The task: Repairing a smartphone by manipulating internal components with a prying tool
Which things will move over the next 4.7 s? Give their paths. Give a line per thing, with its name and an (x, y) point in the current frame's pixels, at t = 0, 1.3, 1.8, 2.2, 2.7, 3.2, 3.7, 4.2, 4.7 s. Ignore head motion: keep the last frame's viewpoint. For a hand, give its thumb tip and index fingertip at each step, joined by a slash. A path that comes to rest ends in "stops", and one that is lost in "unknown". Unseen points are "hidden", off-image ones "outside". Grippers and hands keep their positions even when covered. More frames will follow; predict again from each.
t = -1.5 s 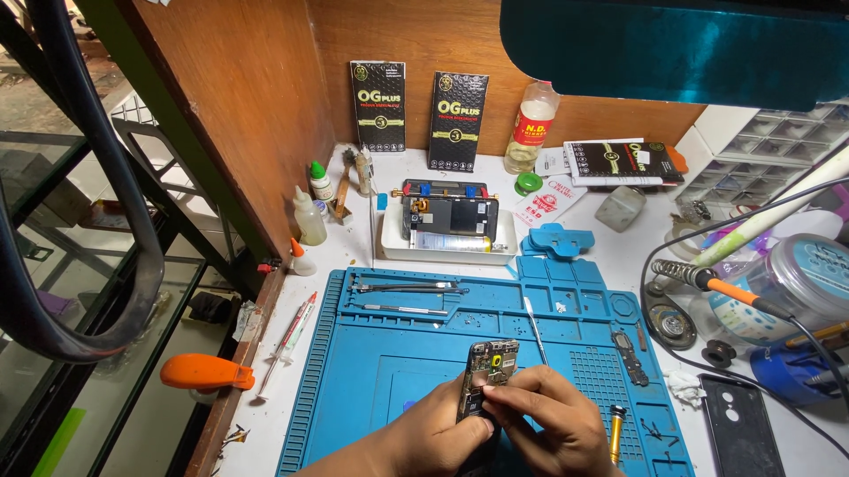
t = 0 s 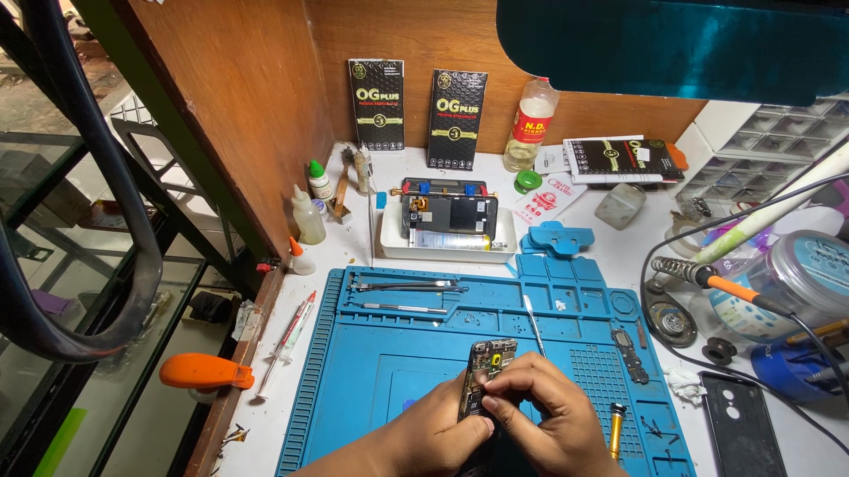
left hand: (482, 418)/(512, 389) (490, 407)/(512, 393) (484, 414)/(512, 396) (487, 411)/(512, 392) (490, 408)/(510, 398) stops

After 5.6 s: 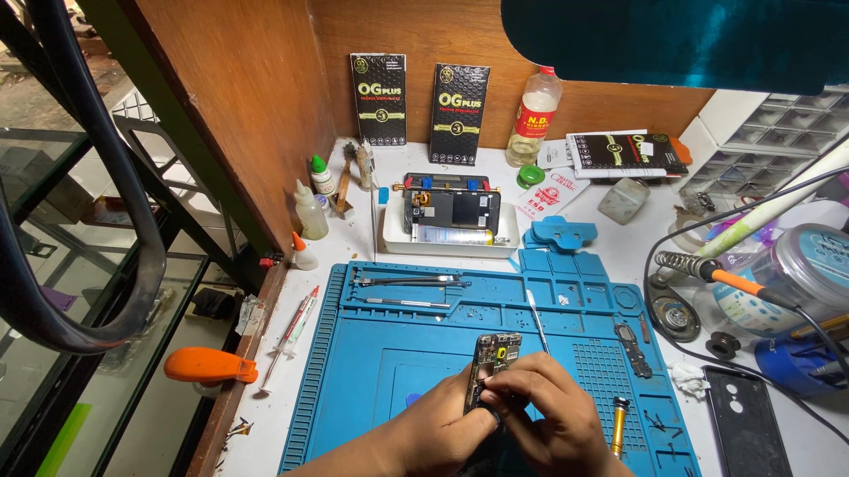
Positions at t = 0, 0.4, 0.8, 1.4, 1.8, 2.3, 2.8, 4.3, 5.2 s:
opened smartphone with exposed battery: (487, 382) (488, 384) (488, 382) (463, 366) (462, 352) (458, 351) (461, 353) (442, 351) (435, 347)
thin metal prying tool: (539, 326) (539, 326) (539, 326) (539, 326) (539, 326) (539, 326) (539, 326) (479, 411) (482, 409)
left hand: (491, 404)/(516, 390) (491, 406)/(515, 391) (491, 408)/(515, 394) (470, 355)/(498, 348) (476, 355)/(490, 346) (470, 346)/(486, 334) (472, 350)/(492, 338) (393, 307)/(470, 289) (388, 312)/(462, 286)
right hand: (488, 399)/(487, 381) (490, 394)/(492, 388) (490, 392)/(499, 391) (519, 378)/(524, 369) (575, 362)/(579, 354) (592, 444)/(602, 425) (590, 422)/(597, 411) (490, 416)/(492, 407) (498, 418)/(492, 399)

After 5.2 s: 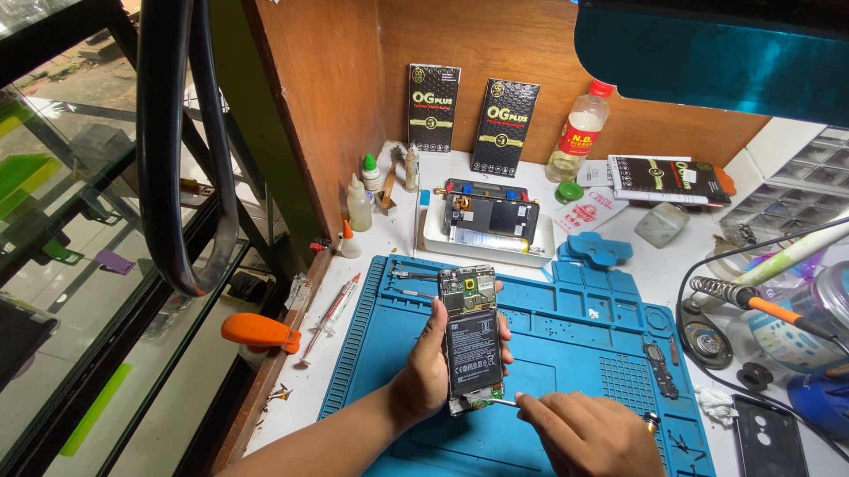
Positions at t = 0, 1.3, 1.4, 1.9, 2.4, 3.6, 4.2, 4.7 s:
opened smartphone with exposed battery: (472, 339) (442, 324) (441, 324) (450, 325) (451, 325) (466, 334) (450, 329) (450, 329)
thin metal prying tool: (511, 404) (492, 405) (493, 403) (495, 404) (496, 399) (516, 385) stops
left hand: (433, 301)/(501, 287) (393, 317)/(445, 270) (396, 317)/(448, 270) (407, 326)/(456, 272) (411, 323)/(458, 273) (436, 335)/(484, 291) (405, 311)/(461, 273) (400, 314)/(459, 277)
right hand: (525, 415)/(521, 396) (497, 417)/(495, 412) (499, 416)/(497, 410) (500, 421)/(499, 413) (504, 418)/(502, 410) (539, 400)/(530, 388) (520, 409)/(517, 396) (519, 407)/(515, 393)

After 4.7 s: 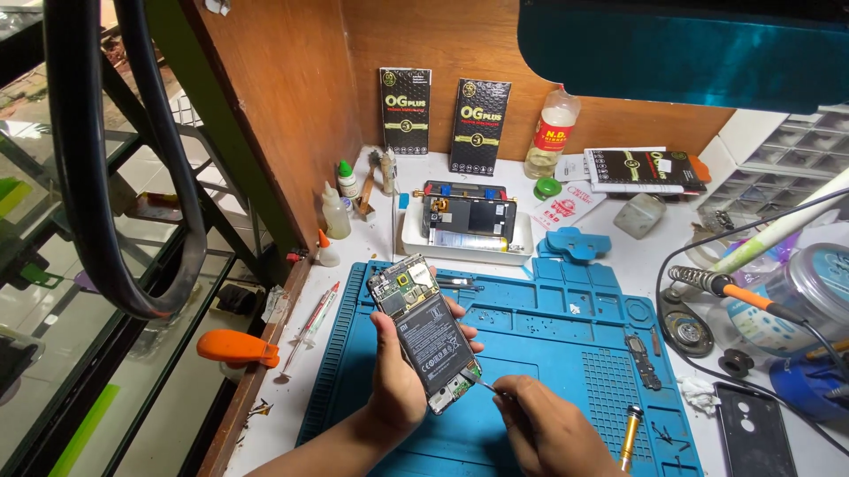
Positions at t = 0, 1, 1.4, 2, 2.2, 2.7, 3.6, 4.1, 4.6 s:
opened smartphone with exposed battery: (426, 334) (437, 339) (448, 339) (440, 334) (434, 332) (431, 331) (440, 325) (438, 326) (441, 332)
thin metal prying tool: (492, 388) (490, 395) (492, 395) (497, 390) (505, 376) (510, 375) (511, 376) (503, 385) (519, 375)
left hand: (374, 321)/(435, 280) (396, 332)/(457, 295) (409, 324)/(467, 296) (392, 317)/(460, 294) (384, 321)/(446, 279) (376, 323)/(439, 281) (386, 300)/(465, 291) (386, 292)/(466, 283) (388, 303)/(468, 290)
right hand: (500, 408)/(496, 394) (501, 414)/(496, 401) (505, 417)/(493, 398) (510, 408)/(501, 390) (522, 396)/(513, 375) (517, 397)/(512, 373) (524, 391)/(516, 371) (517, 402)/(510, 377) (536, 395)/(530, 367)

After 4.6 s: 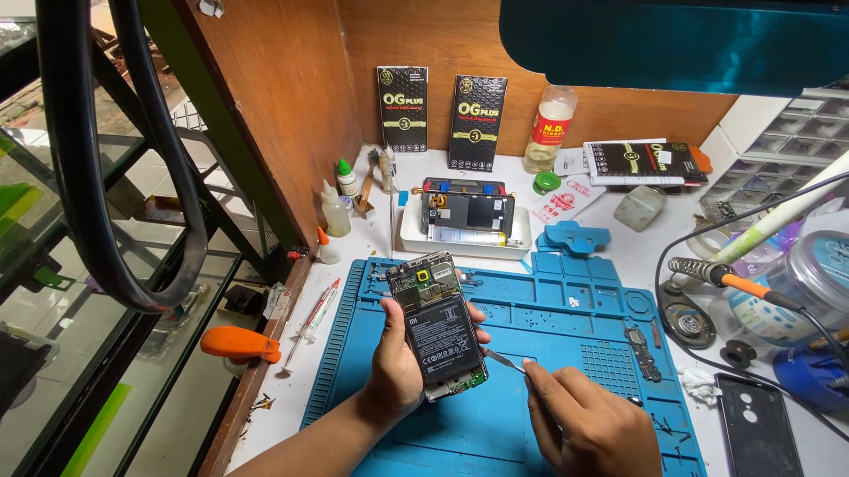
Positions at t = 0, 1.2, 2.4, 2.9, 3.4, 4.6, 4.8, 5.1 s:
opened smartphone with exposed battery: (436, 327) (435, 336) (425, 330) (425, 324) (434, 327) (430, 322) (435, 323) (461, 335)
thin metal prying tool: (516, 368) (506, 372) (501, 375) (500, 379) (509, 373) (504, 377) stops
left hand: (384, 299)/(464, 285) (385, 337)/(459, 308) (368, 326)/(440, 279) (366, 298)/(445, 269) (379, 326)/(456, 289) (370, 299)/(451, 274) (385, 292)/(466, 282) (423, 308)/(492, 333)
right hand: (533, 389)/(526, 361) (523, 390)/(514, 367) (509, 393)/(505, 376) (513, 394)/(508, 381) (517, 393)/(513, 374) (516, 389)/(515, 375) (517, 392)/(512, 377) (521, 393)/(515, 377)

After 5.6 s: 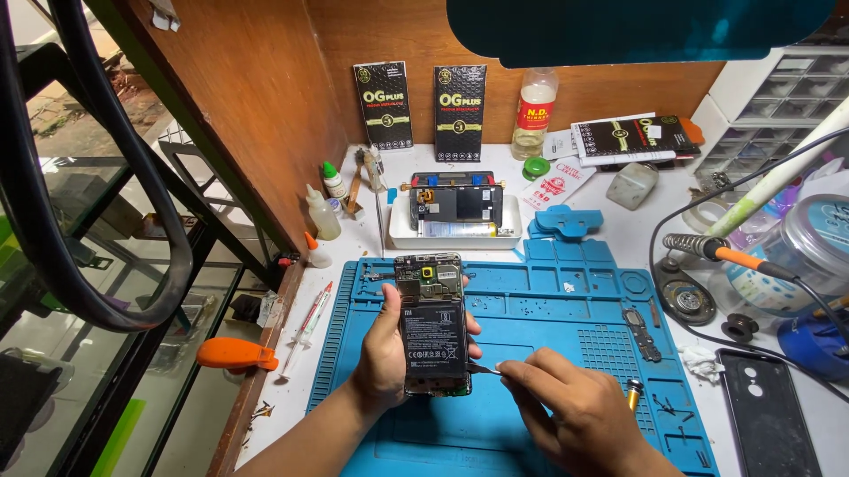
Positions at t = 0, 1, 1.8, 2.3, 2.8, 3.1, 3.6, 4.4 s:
opened smartphone with exposed battery: (432, 325) (439, 332) (450, 345) (453, 345) (454, 346) (455, 354) stops
thin metal prying tool: (494, 372) (492, 367) (496, 366) (499, 366) (513, 355) (514, 363) (517, 353) (519, 361)
left hand: (387, 284)/(464, 283) (394, 287)/(477, 292) (409, 301)/(492, 316) (419, 297)/(492, 325) (423, 301)/(490, 327) (420, 306)/(495, 339) (434, 310)/(495, 337) (435, 312)/(498, 341)
right hand: (509, 386)/(501, 367) (510, 383)/(499, 367) (515, 379)/(506, 365) (514, 377)/(508, 362) (528, 367)/(523, 352) (526, 372)/(521, 360) (530, 365)/(525, 350) (536, 368)/(529, 357)

